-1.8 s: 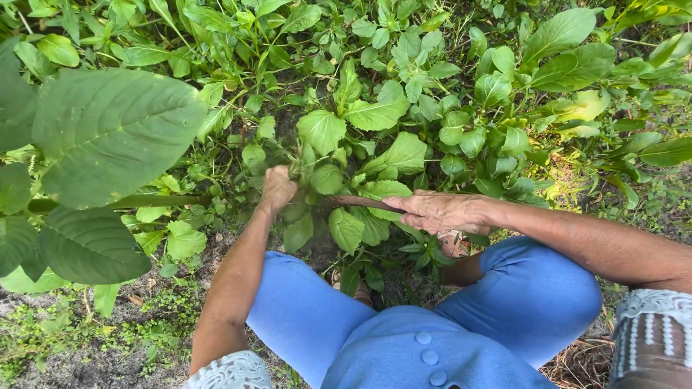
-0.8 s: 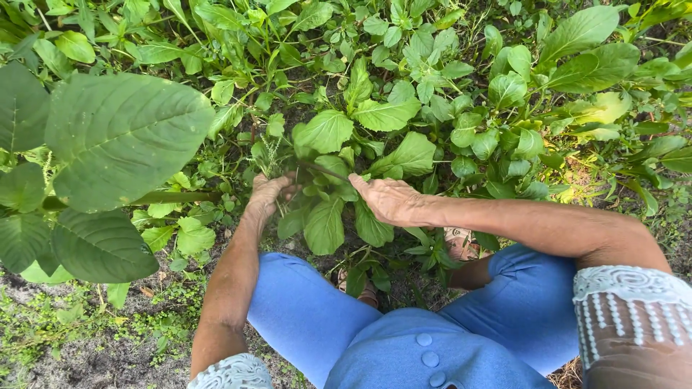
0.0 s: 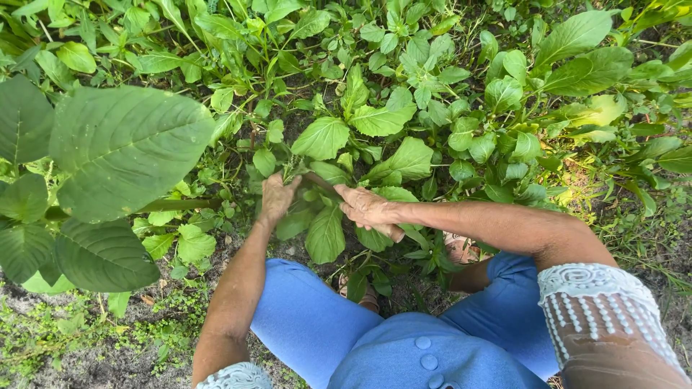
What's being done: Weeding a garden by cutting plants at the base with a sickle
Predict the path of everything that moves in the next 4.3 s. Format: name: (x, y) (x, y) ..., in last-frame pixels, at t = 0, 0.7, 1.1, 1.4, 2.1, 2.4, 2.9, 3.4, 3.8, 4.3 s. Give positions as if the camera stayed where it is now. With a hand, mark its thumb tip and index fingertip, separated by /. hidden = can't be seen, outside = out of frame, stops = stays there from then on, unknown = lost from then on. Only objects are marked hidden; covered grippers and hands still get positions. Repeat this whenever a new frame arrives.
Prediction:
curved sickle with wooden handle: (335, 191) (373, 178) (379, 123) (334, 118) (339, 128) (395, 117) (435, 75) (483, 25) outside (421, 19)
bunch of green weed stalks: (284, 173) (229, 150) (271, 71) (264, 75) (257, 81) (247, 32) outside outside outside outside
left hand: (300, 179)/(288, 187) (231, 138)/(241, 155) (276, 87)/(268, 87) (273, 93)/(255, 86) (256, 94)/(246, 83) (261, 40)/(258, 33) outside outside outside outside
right hand: (341, 200)/(345, 209) (387, 185)/(381, 195) (378, 133)/(368, 126) (333, 124)/(326, 113) (343, 138)/(339, 118) (406, 142)/(396, 124) (473, 115)/(471, 105) (483, 39)/(475, 25) outside/(424, 8) (423, 27)/(415, 21)

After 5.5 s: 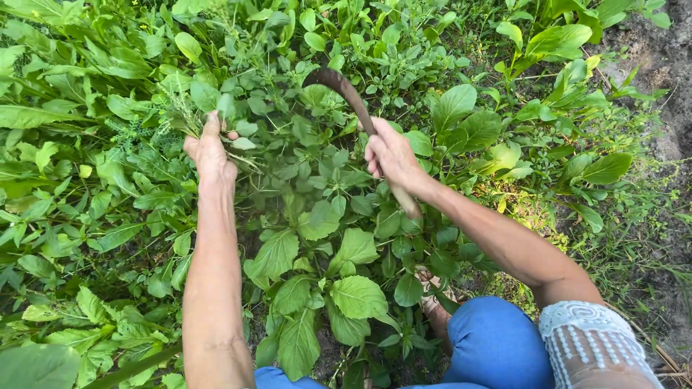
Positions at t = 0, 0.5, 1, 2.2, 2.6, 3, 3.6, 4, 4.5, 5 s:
curved sickle with wooden handle: (368, 125) (310, 77) (305, 140) (357, 220) (376, 147) (325, 89) (325, 154) (334, 162) (383, 189) (354, 106)
bunch of green weed stalks: (195, 124) (197, 123) (215, 112) (124, 107) (161, 120) (215, 117) (253, 114) (254, 117) (146, 109) (206, 99)
left hand: (214, 112)/(209, 116) (224, 123)/(211, 120) (243, 114)/(215, 108) (159, 96)/(140, 103) (183, 103)/(179, 109) (232, 103)/(233, 115) (261, 127)/(248, 122) (242, 131)/(237, 124) (169, 100)/(160, 103) (227, 81)/(217, 92)
right hand: (371, 143)/(359, 125) (307, 83)/(314, 50) (312, 147)/(299, 111) (374, 238)/(341, 208) (379, 166)/(370, 124) (325, 106)/(330, 71) (334, 165)/(315, 128) (347, 180)/(321, 140) (396, 205)/(371, 163) (351, 117)/(350, 85)

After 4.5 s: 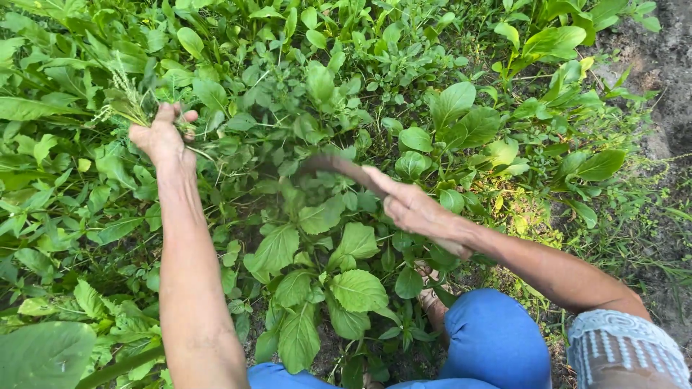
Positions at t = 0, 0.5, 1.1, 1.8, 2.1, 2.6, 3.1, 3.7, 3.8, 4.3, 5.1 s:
curved sickle with wooden handle: (378, 190) (349, 108) (323, 127) (324, 152) (334, 169) (371, 186) (440, 182) (429, 208) (409, 206) (290, 212) (265, 188)
bunch of green weed stalks: (141, 112) (201, 101) (251, 108) (285, 106) (282, 107) (262, 86) (98, 124) (38, 161) (31, 164) (126, 214) (196, 191)
left hand: (163, 103)/(155, 106) (222, 84)/(212, 95) (286, 103)/(258, 102) (291, 114)/(280, 106) (286, 119)/(272, 110) (263, 101)/(251, 92) (128, 105)/(123, 113) (40, 132)/(55, 146) (30, 130)/(51, 142) (143, 190)/(144, 198) (214, 177)/(208, 183)
right hand: (391, 207)/(366, 164) (346, 119)/(345, 87) (325, 138)/(320, 104) (326, 159)/(321, 127) (341, 179)/(328, 148) (379, 196)/(364, 156) (447, 198)/(440, 161) (442, 232)/(425, 220) (425, 244)/(411, 223) (301, 222)/(300, 223) (267, 198)/(263, 190)

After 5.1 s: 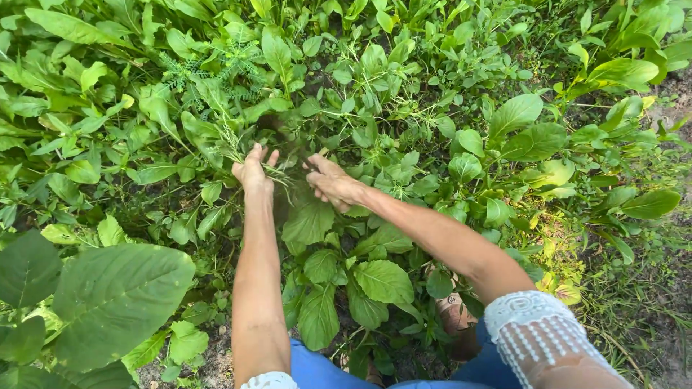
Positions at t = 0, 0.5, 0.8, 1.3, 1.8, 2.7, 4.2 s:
curved sickle with wooden handle: (309, 166) (321, 176) (321, 183) (342, 191) (342, 186) (319, 204) (333, 206)
bunch of green weed stalks: (238, 153) (247, 153) (240, 157) (238, 164) (136, 186) (246, 177) (221, 191)
left hand: (258, 144)/(250, 149) (267, 141)/(259, 144) (260, 148)/(254, 153) (259, 159)/(236, 168) (154, 187)/(171, 189) (252, 188)/(241, 175) (228, 200)/(221, 190)
right hand: (310, 177)/(306, 167) (329, 195)/(321, 182) (327, 196)/(318, 183) (356, 209)/(345, 199) (354, 206)/(343, 188) (326, 220)/(318, 210) (341, 224)/(329, 208)

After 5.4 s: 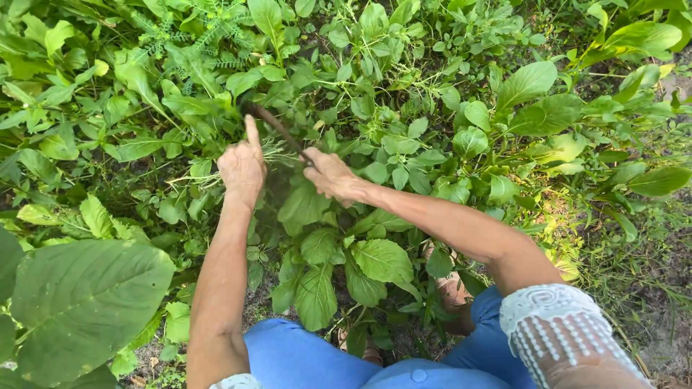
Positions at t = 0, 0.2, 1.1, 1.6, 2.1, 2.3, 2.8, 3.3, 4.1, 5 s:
curved sickle with wooden handle: (301, 153) (321, 178) (364, 143) (344, 181) (335, 194) (350, 196) (419, 178) (477, 177) (472, 135) (481, 110)
bunch of green weed stalks: (257, 160) (249, 164) (313, 163) (286, 147) (264, 163) (259, 164) (221, 125) (345, 10) (426, 27) (396, 117)
left hand: (252, 157)/(249, 119) (243, 153)/(243, 143) (299, 154)/(315, 142) (290, 135)/(291, 130) (268, 156)/(270, 155) (254, 161)/(258, 157) (216, 141)/(216, 138) (370, 23)/(351, 8) (419, 31)/(434, 26) (405, 110)/(403, 111)
right hand: (311, 172)/(304, 158) (331, 192)/(323, 181) (363, 164)/(358, 161) (349, 195)/(344, 191) (336, 206)/(338, 206) (353, 211)/(357, 213) (425, 196)/(426, 210) (470, 186)/(474, 192) (456, 145)/(457, 149) (475, 120)/(476, 125)

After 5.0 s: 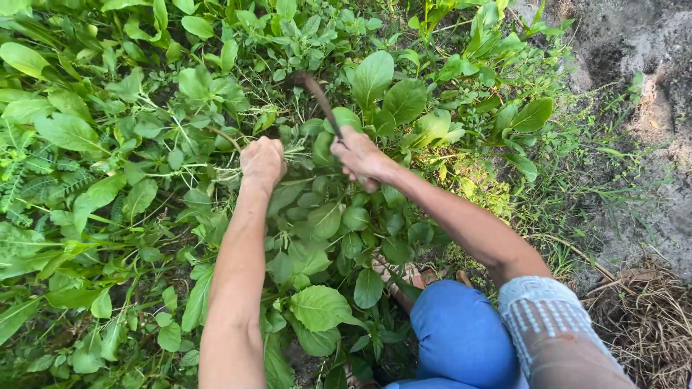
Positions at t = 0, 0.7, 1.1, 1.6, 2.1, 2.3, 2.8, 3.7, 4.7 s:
curved sickle with wooden handle: (336, 132) (352, 162) (367, 182) (348, 125) (302, 127) (327, 133) (343, 149) (368, 166) (385, 140)
bunch of green weed stalks: (270, 162) (277, 154) (256, 138) (222, 42) (219, 48) (244, 80) (277, 135) (258, 109) (253, 53)
left hand: (275, 151)/(275, 152) (286, 144)/(284, 147) (248, 131)/(252, 132) (186, 52)/(204, 9) (198, 61)/(208, 36) (227, 88)/(247, 68) (276, 133)/(285, 124) (251, 118)/(252, 107) (234, 77)/(246, 54)
right hand: (335, 145)/(340, 148) (356, 175)/(360, 177) (371, 199)/(376, 196) (345, 144)/(350, 146) (304, 141)/(307, 140) (324, 144)/(329, 146) (343, 162)/(349, 164) (370, 181)/(372, 182) (378, 159)/(378, 158)

